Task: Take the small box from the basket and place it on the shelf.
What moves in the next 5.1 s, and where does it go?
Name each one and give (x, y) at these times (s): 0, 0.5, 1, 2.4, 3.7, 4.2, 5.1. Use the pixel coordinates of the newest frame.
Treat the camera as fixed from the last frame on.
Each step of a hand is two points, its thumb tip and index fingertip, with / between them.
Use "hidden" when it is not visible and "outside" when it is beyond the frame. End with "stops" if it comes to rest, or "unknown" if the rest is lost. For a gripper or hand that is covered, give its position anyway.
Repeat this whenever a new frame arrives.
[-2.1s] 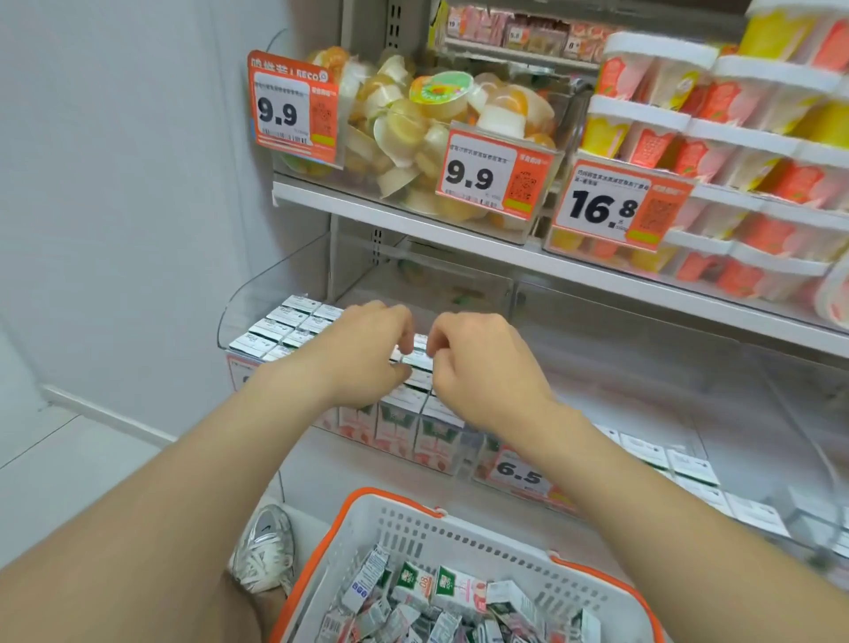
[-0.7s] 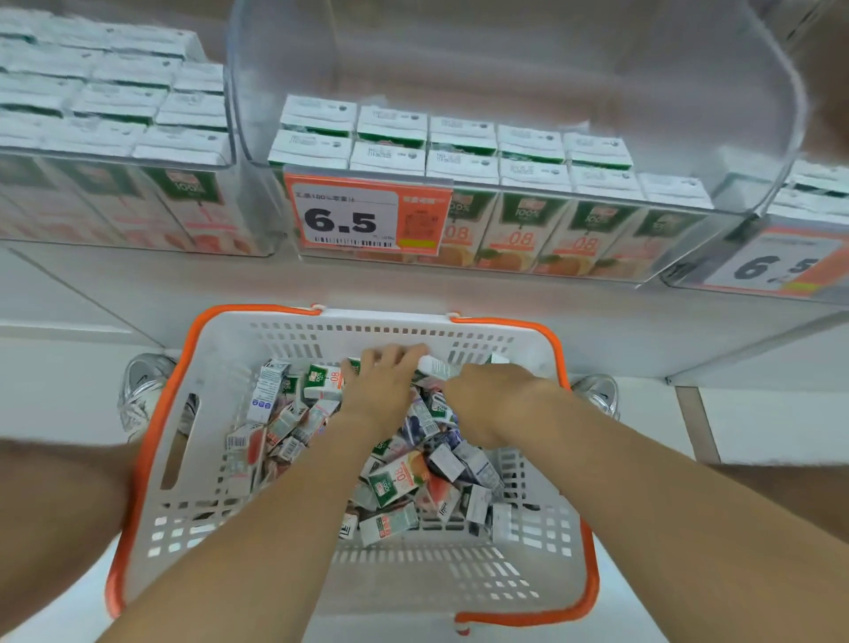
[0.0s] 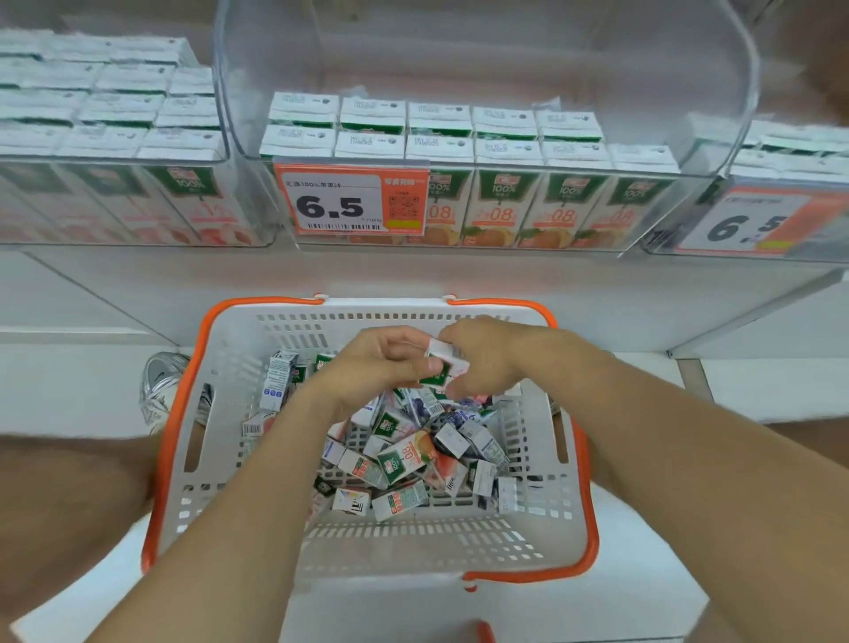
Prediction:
peach juice carton: (444, 367) (447, 364) (449, 376) outside outside outside outside
peach juice carton: hidden (385, 361) (384, 375) (213, 27) (209, 47) stops
left hand: (440, 369)/(434, 354) (378, 386)/(372, 347) (389, 392)/(363, 363) (191, 24)/outside outside outside (316, 471)/(309, 463)
right hand: (446, 393)/(450, 364) (452, 387)/(465, 365) (465, 393)/(473, 374) outside outside outside (424, 445)/(439, 456)

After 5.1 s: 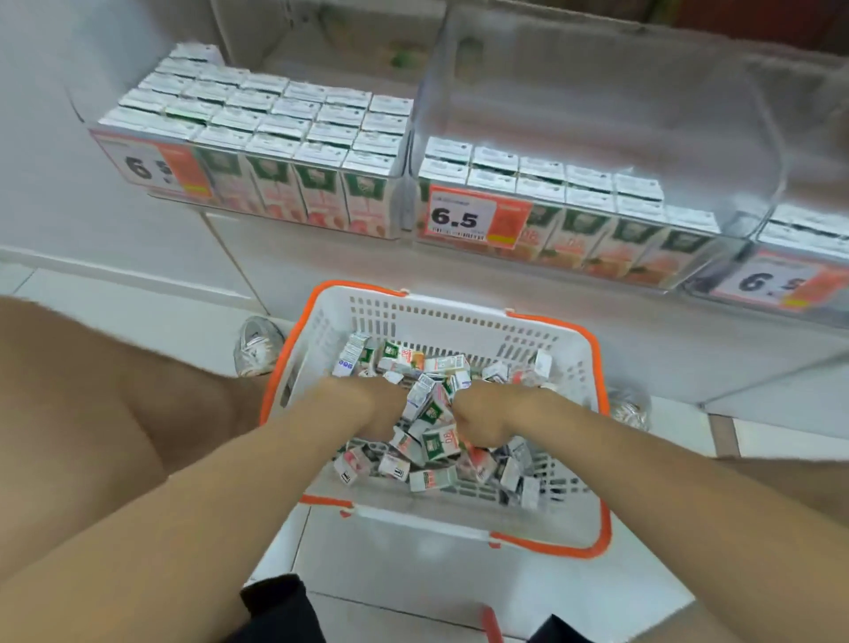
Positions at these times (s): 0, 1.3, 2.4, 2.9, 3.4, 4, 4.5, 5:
grape juice carton: (419, 395) (445, 361) outside (803, 161) (781, 185) stops
grape juice carton: hidden (485, 371) outside (840, 170) (794, 196) hidden hidden hidden
left hand: (385, 425)/(378, 420) (437, 338)/(427, 354) outside (818, 169)/(804, 143) (784, 194)/(768, 173) (833, 251)/(791, 114) (833, 266)/(792, 116) outside
right hand: (474, 423)/(486, 433) (471, 338)/(470, 357) outside outside (813, 180)/(803, 215) (751, 164)/(721, 186) (794, 160)/(752, 196) outside

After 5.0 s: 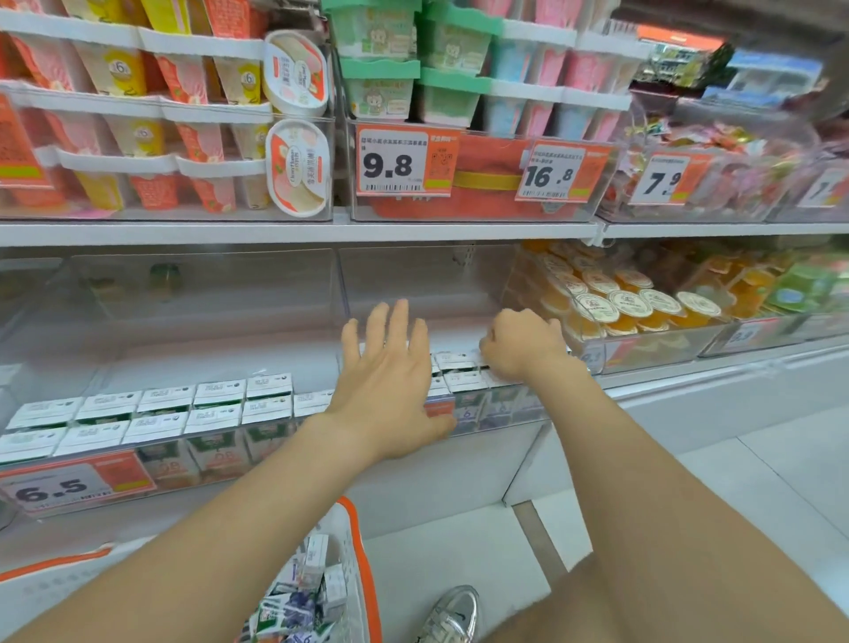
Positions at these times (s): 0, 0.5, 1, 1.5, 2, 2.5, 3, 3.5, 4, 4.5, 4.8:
orange juice carton: outside outside outside outside outside outside outside (128, 607) (227, 372) (316, 366) (330, 377)
grape juice carton: hidden hidden hidden hidden hidden (273, 612) outside (191, 574) (279, 324) (409, 304) (442, 301)
left hand: (458, 415)/(416, 324) (474, 399)/(467, 350) (473, 414)/(452, 345) (265, 554)/(262, 555) outside outside outside (106, 572)/(125, 582) (194, 362)/(211, 339) (309, 370)/(324, 347) (314, 353)/(320, 350)
right hand: (493, 335)/(505, 351) (513, 316)/(524, 355) (499, 327)/(487, 335) (313, 567)/(319, 579) outside outside (224, 619)/(243, 610) (154, 548)/(174, 546) (285, 306)/(266, 274) (421, 305)/(419, 263) (457, 311)/(451, 262)

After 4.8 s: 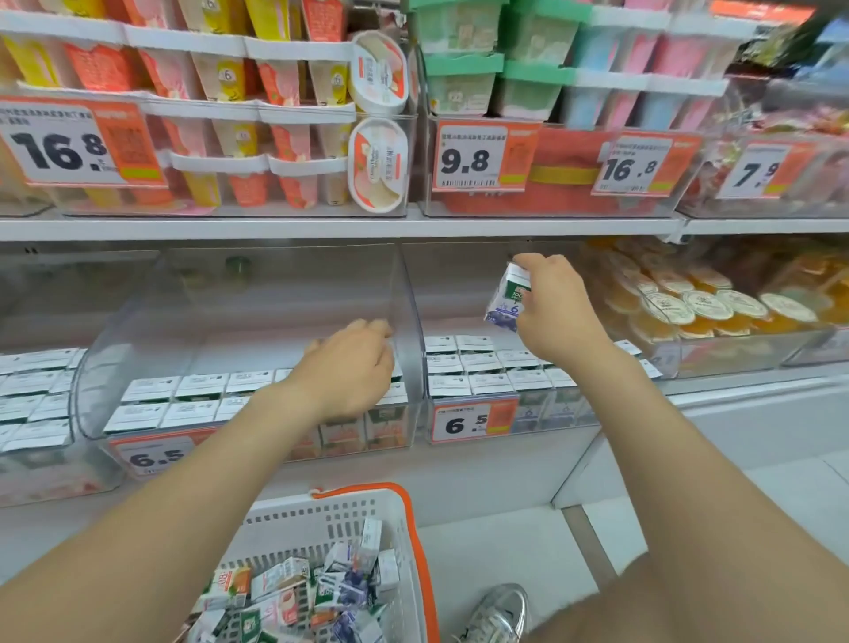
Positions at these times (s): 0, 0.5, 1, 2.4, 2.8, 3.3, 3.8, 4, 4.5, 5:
grape juice carton: (508, 297) (505, 342) hidden hidden hidden hidden hidden hidden hidden hidden
peach juice carton: outside outside outside outside outside (275, 622) (192, 590) (130, 590) outside outside
peach juice carton: hidden hidden hidden hidden (357, 556) (312, 580) (239, 553) (228, 512) outside outside
left hand: (383, 344)/(386, 342) (440, 376)/(448, 364) (456, 378)/(438, 315) outside outside/(269, 614) outside/(258, 627) (193, 586)/(206, 558) (128, 567)/(132, 537) outside outside
right hand: (523, 307)/(518, 258) (532, 337)/(498, 326) (485, 330)/(495, 357) (372, 553)/(354, 535) (382, 558)/(372, 549) (316, 594)/(329, 558) (221, 544)/(212, 526) (195, 516)/(227, 481) outside outside

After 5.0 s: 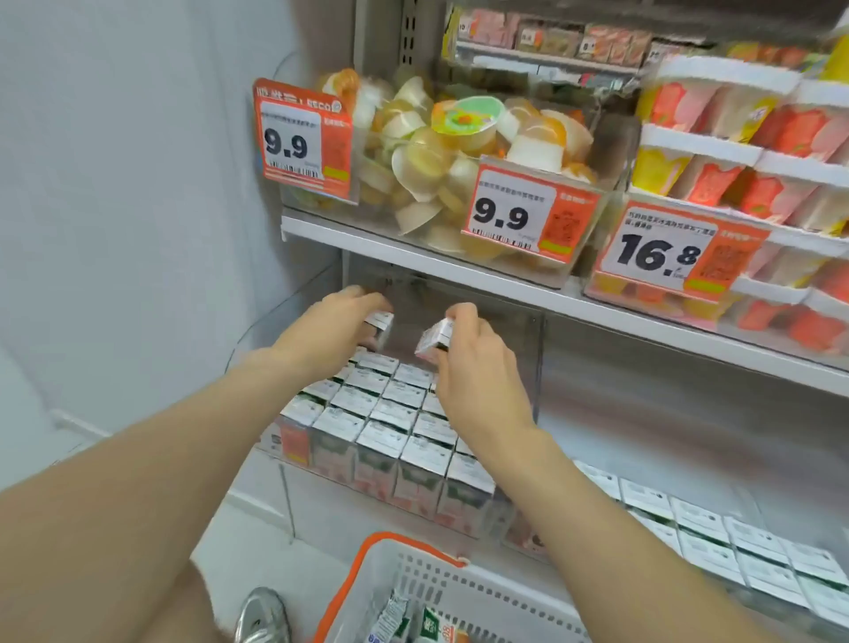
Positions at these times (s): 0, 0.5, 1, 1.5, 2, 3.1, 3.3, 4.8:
peach juice carton: (375, 329) (356, 338) stops
peach juice carton: (435, 341) (382, 345) (386, 347) stops
grape juice carton: (390, 619) (390, 619) (390, 619) (390, 619) (391, 620) outside outside outside
peach juice carton: outside outside outside outside outside outside hidden (585, 631)
left hand: (352, 329)/(389, 310) (315, 345)/(347, 329) (367, 355)/(380, 356) outside outside (437, 625)/outside outside outside/(575, 624)
right hand: (451, 357)/(451, 327) (388, 337)/(393, 355) (400, 339)/(396, 340) outside outside outside outside outside

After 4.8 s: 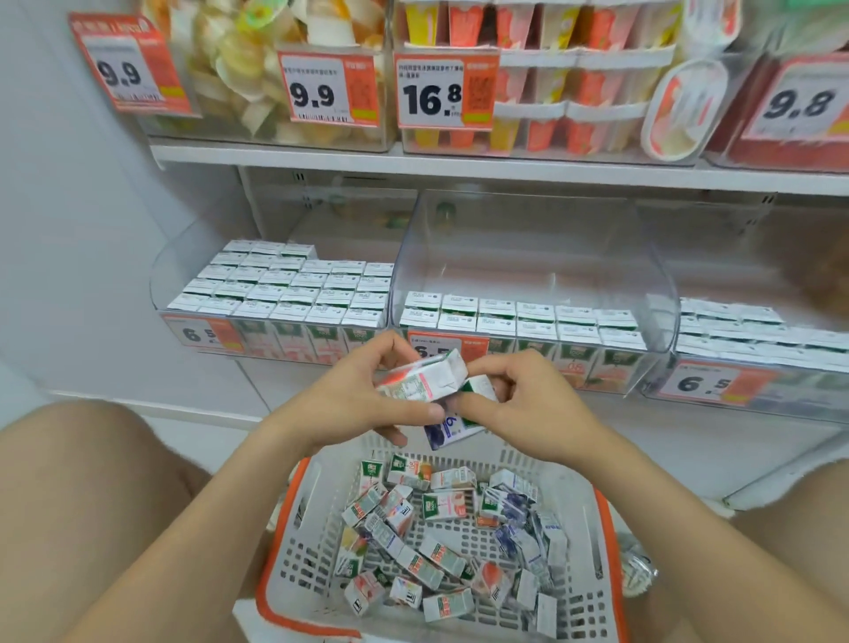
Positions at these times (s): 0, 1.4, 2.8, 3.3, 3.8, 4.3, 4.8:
grape juice carton: (459, 415) (399, 235) (829, 275) (786, 314) (800, 314) stops
peach juice carton: (423, 379) (334, 257) hidden hidden hidden hidden hidden
peach juice carton: (491, 583) (491, 583) (491, 583) (491, 583) (491, 583) (491, 583) (479, 542)
left hand: (438, 419)/(420, 379) (302, 258)/(337, 244) (790, 311)/(754, 307) (766, 350)/(690, 335) (633, 375)/(638, 371) (464, 546)/(459, 556) (488, 598)/(496, 560)
right hand: (446, 392)/(437, 377) (400, 250)/(395, 210) outside/(843, 246) (809, 312)/(782, 297) (669, 380)/(669, 388) (555, 532)/(554, 540) (563, 548)/(548, 521)

